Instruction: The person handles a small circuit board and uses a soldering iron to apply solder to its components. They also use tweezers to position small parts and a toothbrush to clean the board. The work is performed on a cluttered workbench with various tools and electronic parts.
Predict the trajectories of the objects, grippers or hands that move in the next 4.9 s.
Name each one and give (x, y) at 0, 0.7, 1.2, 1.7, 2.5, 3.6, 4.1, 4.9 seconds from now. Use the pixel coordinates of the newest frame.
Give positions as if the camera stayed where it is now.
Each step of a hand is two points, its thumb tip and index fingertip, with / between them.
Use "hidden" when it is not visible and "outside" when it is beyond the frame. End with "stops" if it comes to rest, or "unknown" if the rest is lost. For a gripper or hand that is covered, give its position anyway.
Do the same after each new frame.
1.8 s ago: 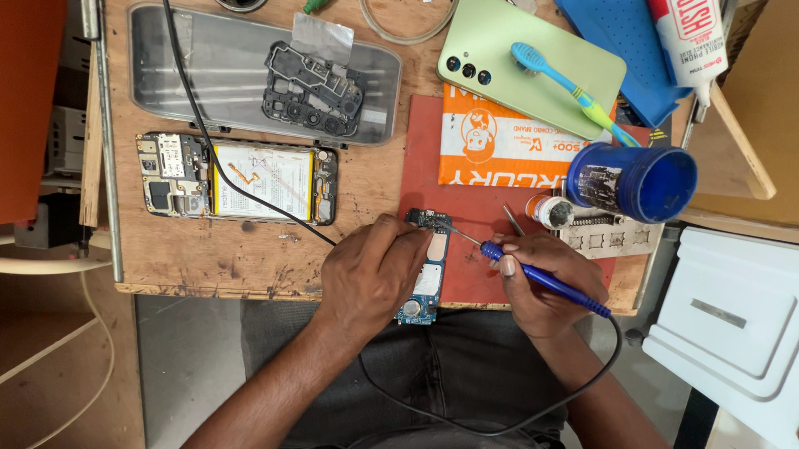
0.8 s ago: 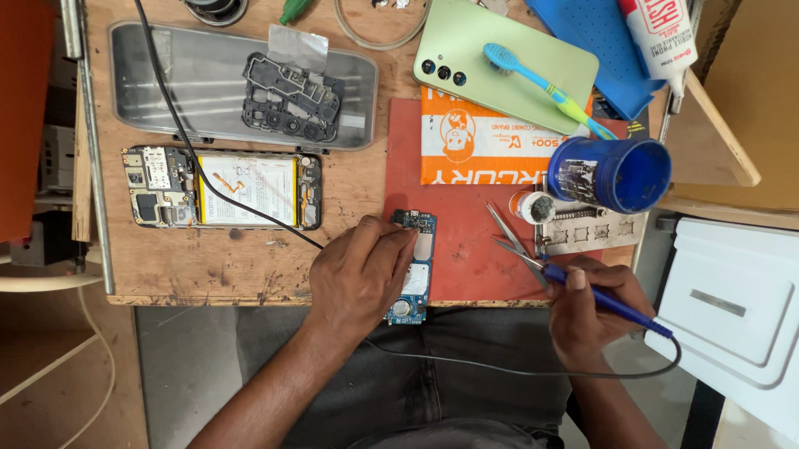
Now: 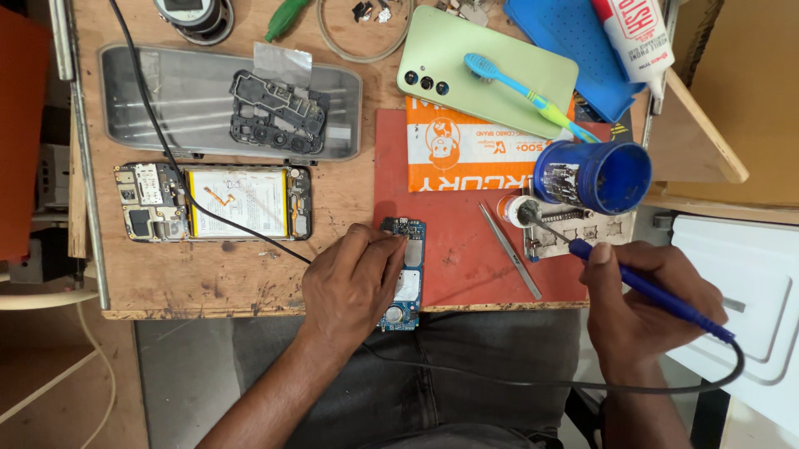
blue soldering iron: (622, 272) (650, 274) (615, 260) (594, 264) (597, 267) (402, 330) (416, 337) (447, 327)
metal tweezers: (512, 252) (512, 252) (512, 252) (512, 252) (512, 252) (512, 252) (570, 283) (565, 288)
small spool of red wire: hidden hidden hidden hidden (390, 213) (347, 177) stops
left hand: (404, 242)/(396, 242) (402, 243)/(394, 243) (401, 242)/(392, 246) (403, 241)/(397, 238) (451, 213)/(440, 197) (407, 360)/(405, 366) (418, 359)/(401, 356) (440, 346)/(423, 349)
right hand: (604, 243)/(616, 261) (658, 260)/(646, 281) (630, 245)/(619, 271) (595, 252)/(592, 260) (598, 256)/(594, 260) (515, 300)/(532, 275) (598, 304)/(601, 292) (578, 303)/(575, 265)

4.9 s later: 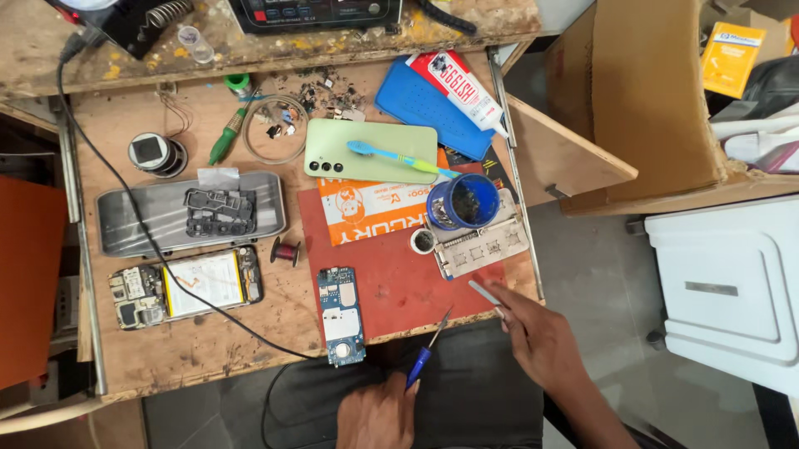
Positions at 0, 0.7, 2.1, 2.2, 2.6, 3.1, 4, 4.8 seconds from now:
metal tweezers: (497, 303) (478, 307) (489, 298) (476, 310) (477, 307) (479, 300) (469, 314) (477, 302)
left hand: (413, 388)/(399, 394) (412, 379)/(398, 393) (414, 377)/(400, 385) (413, 376)/(400, 385) (411, 373)/(403, 386) (410, 373)/(399, 388) (406, 375)/(398, 393) (403, 372)/(396, 390)
right hand: (511, 313)/(493, 280) (495, 334)/(463, 298) (502, 312)/(494, 296) (500, 322)/(483, 302) (506, 334)/(473, 301) (502, 331)/(473, 302) (496, 334)/(471, 306) (498, 327)/(471, 295)

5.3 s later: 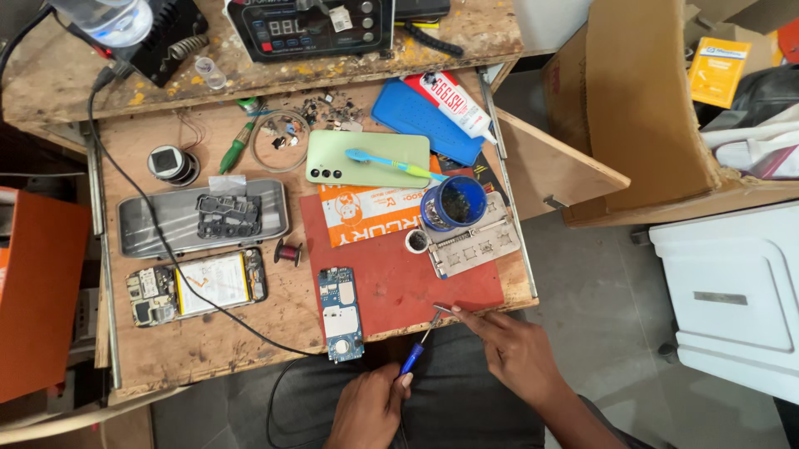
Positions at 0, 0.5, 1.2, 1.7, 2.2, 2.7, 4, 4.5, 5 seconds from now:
metal tweezers: (464, 317) (478, 306) (467, 318) (465, 317) (464, 321) (464, 318) (471, 310) (474, 306) (471, 314)

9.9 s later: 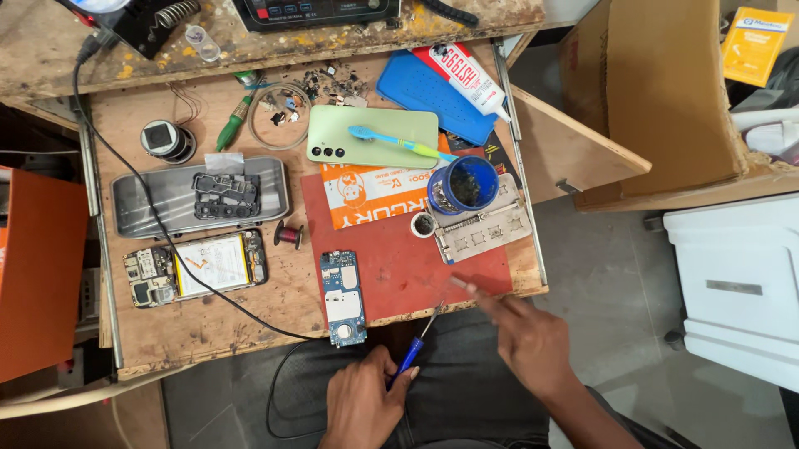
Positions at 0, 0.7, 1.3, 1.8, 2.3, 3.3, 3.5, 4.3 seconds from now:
blue soldering iron: (408, 358) (407, 360) (403, 345) (433, 325) (482, 322) (471, 298) stops
metal tweezers: (478, 293) (515, 254) (508, 242) stops
left hand: (413, 370)/(391, 371) (413, 372)/(387, 375) (411, 363)/(390, 374) (439, 346)/(430, 347) (448, 401)/(429, 346) (256, 263)/(253, 222) (265, 249)/(249, 240) (325, 247)/(276, 235)
right hand: (501, 324)/(469, 288) (542, 299)/(517, 257) (494, 289)/(484, 277) (435, 354)/(428, 327) (456, 326)/(476, 315) (461, 297)/(460, 286) stops

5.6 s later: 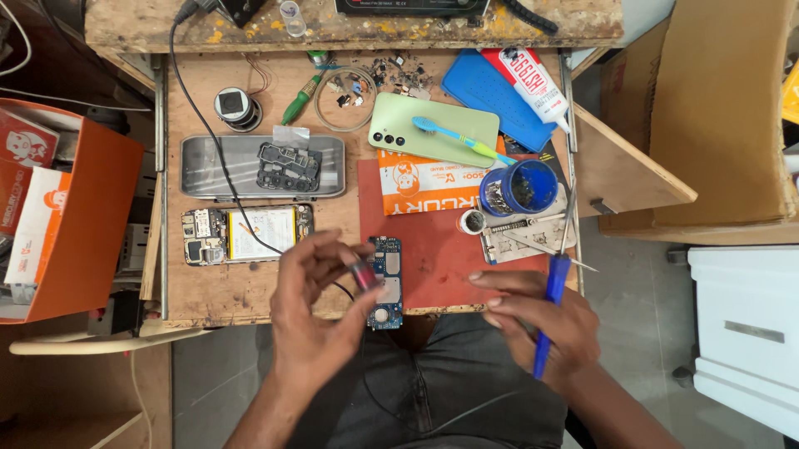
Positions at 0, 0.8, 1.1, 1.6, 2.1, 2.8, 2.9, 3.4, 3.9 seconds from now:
blue soldering iron: (554, 287) (485, 260) (489, 262) (530, 256) (520, 272) (503, 296) (503, 300) (606, 264) (610, 254)
small spool of red wire: (363, 274) (366, 336) (363, 336) (349, 338) (346, 344) (345, 341) (345, 341) (344, 339) (325, 327)
left hand: (382, 291)/(336, 235) (377, 349)/(387, 296) (422, 331)/(403, 294) (392, 310)/(389, 305) (392, 319)/(387, 313) (410, 325)/(410, 316) (416, 327)/(413, 321) (388, 310)/(384, 307) (362, 294)/(358, 290)
right hand: (486, 304)/(496, 299) (415, 296)/(466, 305) (421, 300)/(471, 311) (454, 281)/(494, 297) (430, 311)/(470, 303) (438, 313)/(465, 328) (437, 317)/(466, 332) (556, 267)/(566, 263) (590, 282)/(569, 254)

